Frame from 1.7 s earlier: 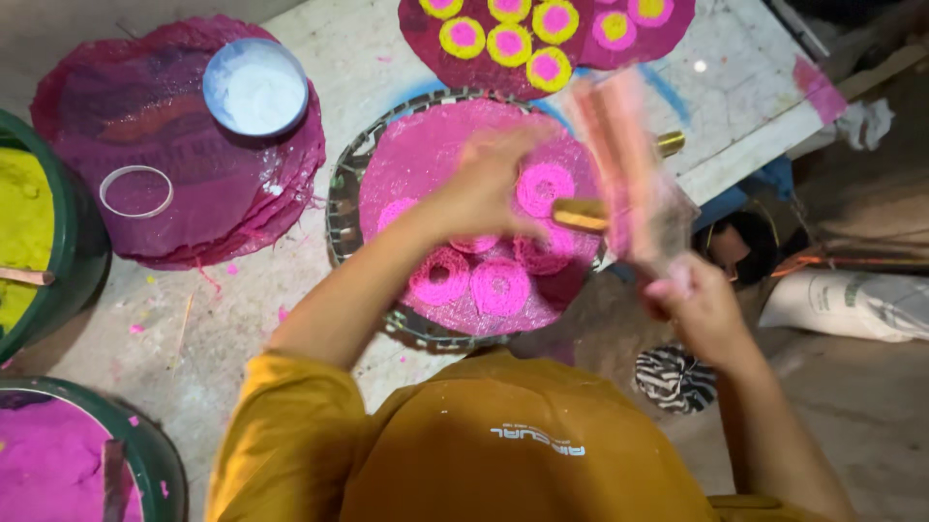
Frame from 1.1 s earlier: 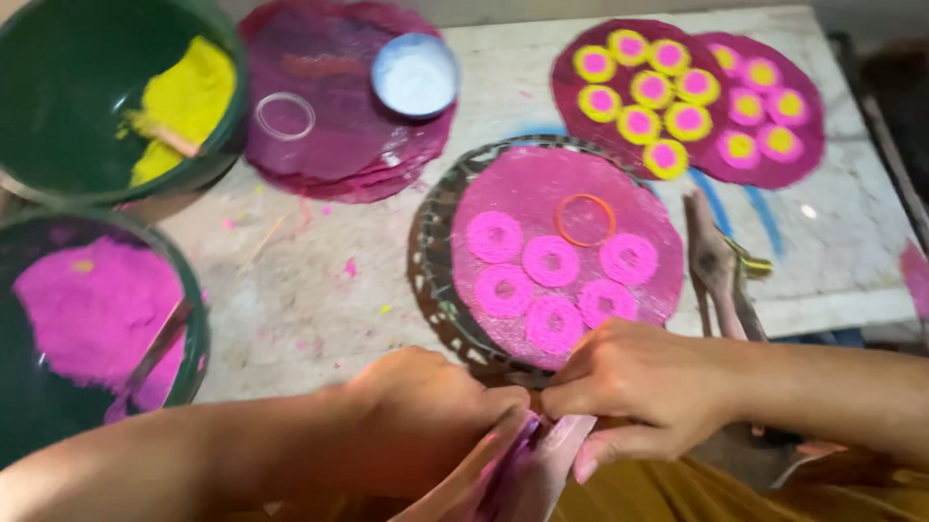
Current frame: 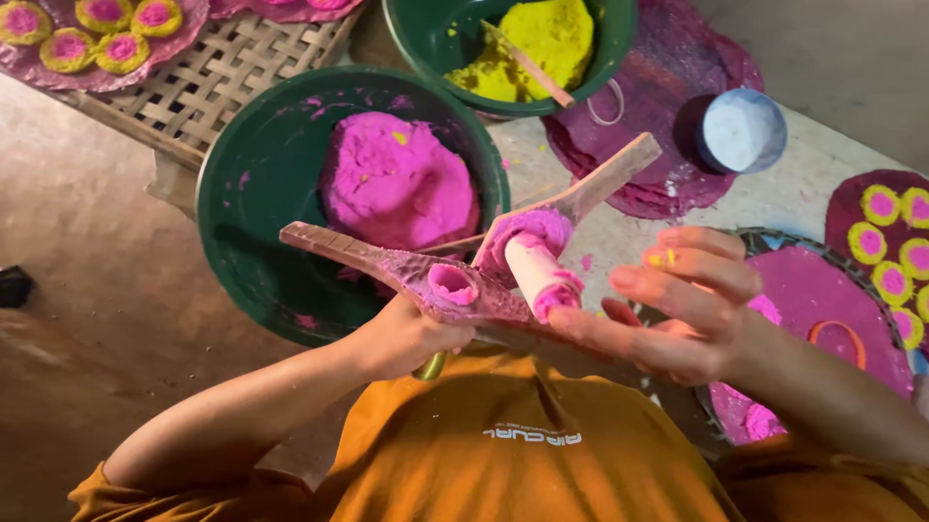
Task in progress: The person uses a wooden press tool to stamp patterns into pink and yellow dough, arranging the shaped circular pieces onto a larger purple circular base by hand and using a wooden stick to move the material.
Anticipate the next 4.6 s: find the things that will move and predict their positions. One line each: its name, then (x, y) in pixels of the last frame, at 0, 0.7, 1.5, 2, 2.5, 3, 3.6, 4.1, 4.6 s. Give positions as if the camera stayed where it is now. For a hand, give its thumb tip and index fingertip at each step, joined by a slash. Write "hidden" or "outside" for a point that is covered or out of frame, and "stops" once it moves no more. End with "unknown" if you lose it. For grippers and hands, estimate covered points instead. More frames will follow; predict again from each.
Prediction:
wooden dough press with brass nozzle: (479, 283) (394, 258) (244, 222) (237, 222) (272, 208) (372, 224) (385, 224) (385, 214) (311, 170)
wooden stick with pink dough: (443, 246) (443, 246) (404, 235) (433, 259) (460, 251) (525, 214) (533, 230) (532, 229) (426, 233)
left hand: (469, 333)/(479, 318) (382, 305)/(399, 290) (287, 212)/(223, 182) (267, 207)/(202, 171) (299, 201)/(254, 171) (414, 233)/(396, 179) (410, 241)/(401, 184) (407, 219)/(388, 159) (331, 169)/(311, 134)
right hand: (600, 295)/(565, 331) (513, 243)/(442, 256) (447, 241)/(433, 236) (438, 265)/(407, 250) (500, 261)/(460, 246) (446, 240)/(445, 232) (445, 250)/(434, 232) (440, 241)/(438, 227) (435, 252)/(411, 207)

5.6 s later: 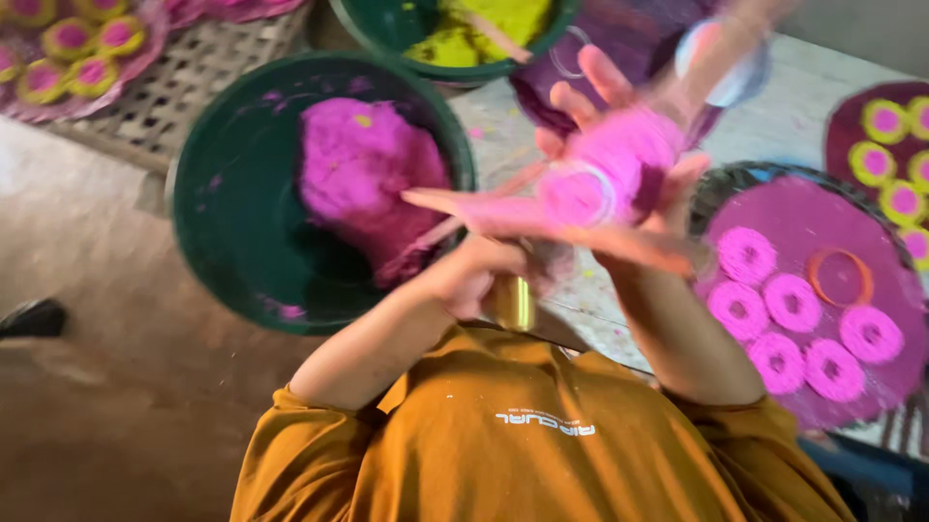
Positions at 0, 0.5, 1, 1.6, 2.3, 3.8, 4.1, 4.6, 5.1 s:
wooden dough press with brass nozzle: (573, 203) (725, 357) (849, 354) outside (861, 301) (838, 219) (872, 240) (894, 249) outside
orange plastic ring: (839, 277) (839, 277) (839, 277) (804, 262) hidden (801, 232) (801, 232) (760, 262) (793, 250)
round basket tray with purple mesh sheet: (798, 297) (798, 297) (798, 297) (785, 306) (778, 300) stops
left hand: (534, 276)/(559, 249) (713, 377)/(715, 349) (754, 326)/(795, 302) (647, 260)/(646, 228) (834, 167)/(868, 158) (794, 118)/(805, 120) (820, 139)/(838, 140) (791, 201)/(778, 228) (752, 280)/(806, 209)
right hand: (709, 164)/(601, 79) (774, 403)/(851, 388) (881, 465)/(811, 384) outside/(914, 377) (891, 364)/(807, 360) (875, 247)/(818, 273) (901, 274)/(873, 318) (923, 294)/(864, 304) outside/(857, 350)

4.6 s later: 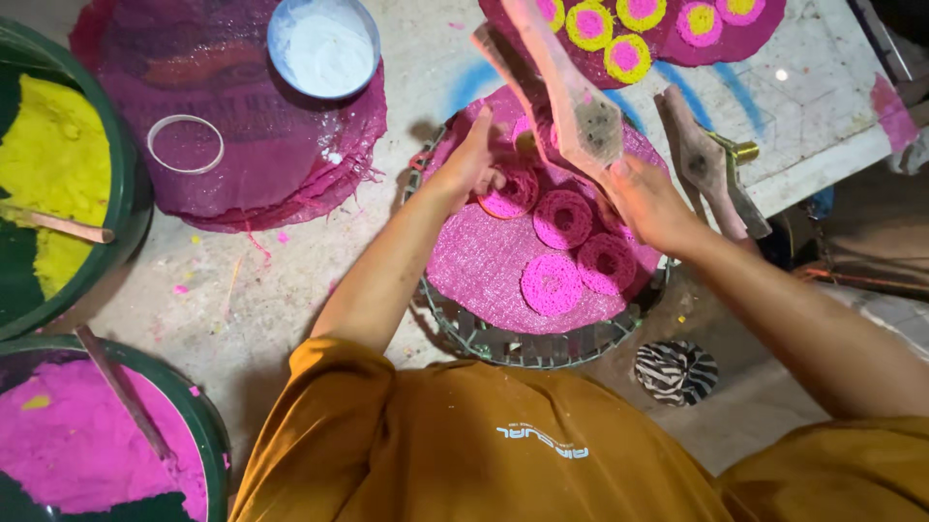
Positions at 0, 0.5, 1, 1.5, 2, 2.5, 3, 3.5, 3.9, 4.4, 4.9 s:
wooden dough press with brass nozzle: (578, 128) (650, 180) (738, 231) (552, 262) (500, 238) (513, 219) (518, 223) (538, 194) (614, 196) (732, 247) (627, 310)
orange plastic ring: (508, 190) (509, 190) (492, 235) (485, 282) (485, 282) (485, 282) (485, 282) (491, 256) (490, 256) (449, 209) (441, 224)
left hand: (487, 114)/(506, 129) (509, 224)/(493, 132) (496, 270)/(463, 173) (403, 188)/(476, 143) (348, 174)/(387, 187) (383, 161)/(406, 174) (394, 168)/(415, 182) (450, 171)/(487, 179) (495, 286)/(459, 200) (463, 243)/(411, 157) (536, 335)/(546, 242)
right hand: (621, 164)/(597, 187) (689, 245)/(620, 231) (770, 313)/(688, 270) (606, 266)/(586, 313) (545, 244)/(581, 289) (547, 237)/(559, 226) (560, 231)/(585, 250) (586, 214)/(595, 237) (661, 234)/(620, 251) (766, 314)/(697, 303) (642, 383)/(645, 334)

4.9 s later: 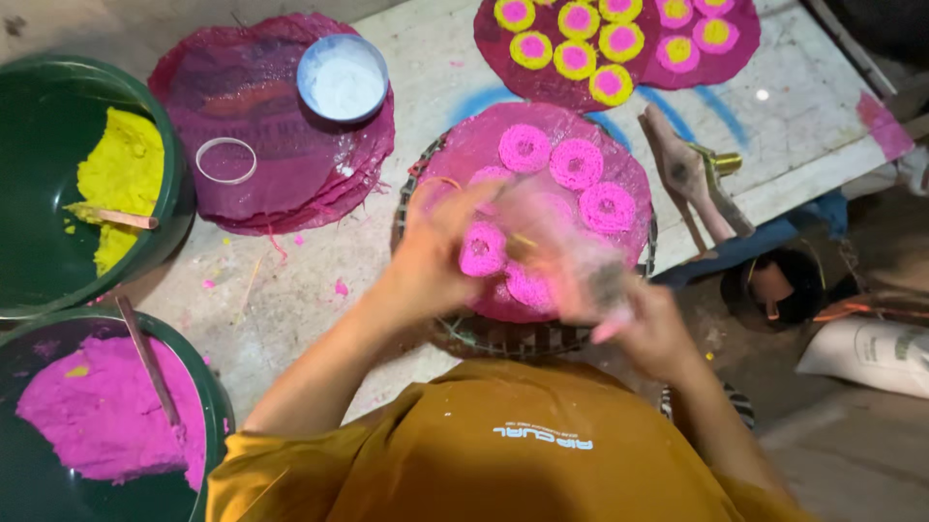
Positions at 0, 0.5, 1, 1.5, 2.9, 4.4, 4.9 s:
wooden dough press with brass nozzle: (573, 261) (476, 501) outside outside outside outside outside
wooden stick with pink dough: (148, 362) (148, 362) (148, 362) (175, 342) (134, 392) outside (1, 421)
left hand: (491, 277)/(495, 190) (467, 491)/(476, 436) outside outside outside outside outside
right hand: (590, 331)/(604, 299) (550, 519)/(530, 424) (303, 515)/(280, 472) (100, 393)/(87, 393) (63, 439)/(63, 442) outside outside

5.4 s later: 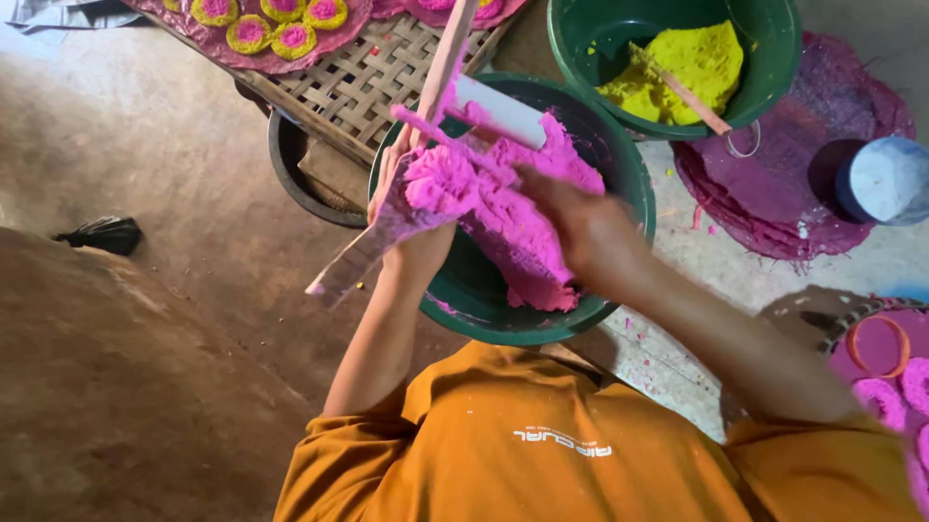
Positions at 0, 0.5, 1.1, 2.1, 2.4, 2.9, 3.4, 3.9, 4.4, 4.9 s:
wooden dough press with brass nozzle: (421, 181) (454, 166) (557, 200) outside outside outside outside outside outside outside
wooden stick with pink dough: (508, 177) (543, 217) (581, 275) stops
left hand: (455, 174)/(427, 136) (480, 175)/(461, 137) (542, 263)/(553, 260) outside (809, 448)/(807, 379) (837, 449)/(789, 369) outside (868, 290)/(892, 307) (892, 267)/(915, 295) outside
right hand: (552, 210)/(523, 163) (545, 223)/(537, 191) (663, 222)/(690, 128) outside outside outside outside outside outside outside

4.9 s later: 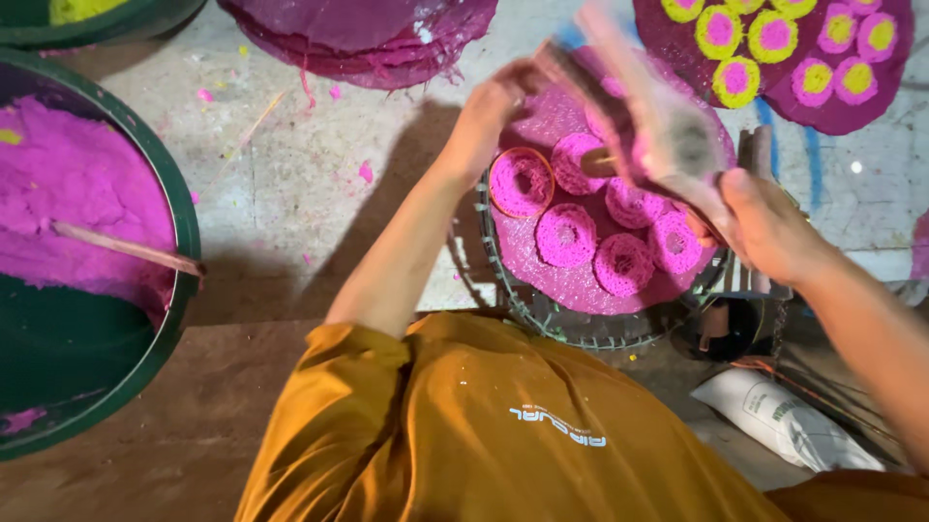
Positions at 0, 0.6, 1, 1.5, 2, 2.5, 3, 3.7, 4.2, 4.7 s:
wooden dough press with brass nozzle: (660, 148) (783, 195) (792, 230) (646, 172) (580, 150) (572, 148) (549, 143) (586, 106) (676, 130) (757, 206)
orange plastic ring: (521, 181) (567, 92) (528, 172) (528, 172) (528, 172) (528, 172) (528, 172) (531, 180) (546, 179) (551, 178)
round basket tray with purple mesh sheet: (607, 196) (607, 196) (607, 196) (621, 181) stops
left hand: (525, 83)/(546, 59) (548, 139)/(561, 21) (544, 91)/(539, 3) (492, 160)/(469, 97) (430, 10)/(476, 43) (433, 38)/(466, 68) (412, 24)/(443, 59) (495, 59)/(544, 110) (504, 193)/(532, 156) (522, 182)/(553, 146)
right hand: (732, 169)/(699, 225) (831, 270)/(731, 239) (832, 311)/(737, 272) (718, 207)/(639, 229) (636, 158)/(635, 219) (623, 155)/(626, 198) (595, 156)/(595, 201) (641, 135)/(637, 169) (714, 187)/(648, 195) (763, 267)/(694, 264)

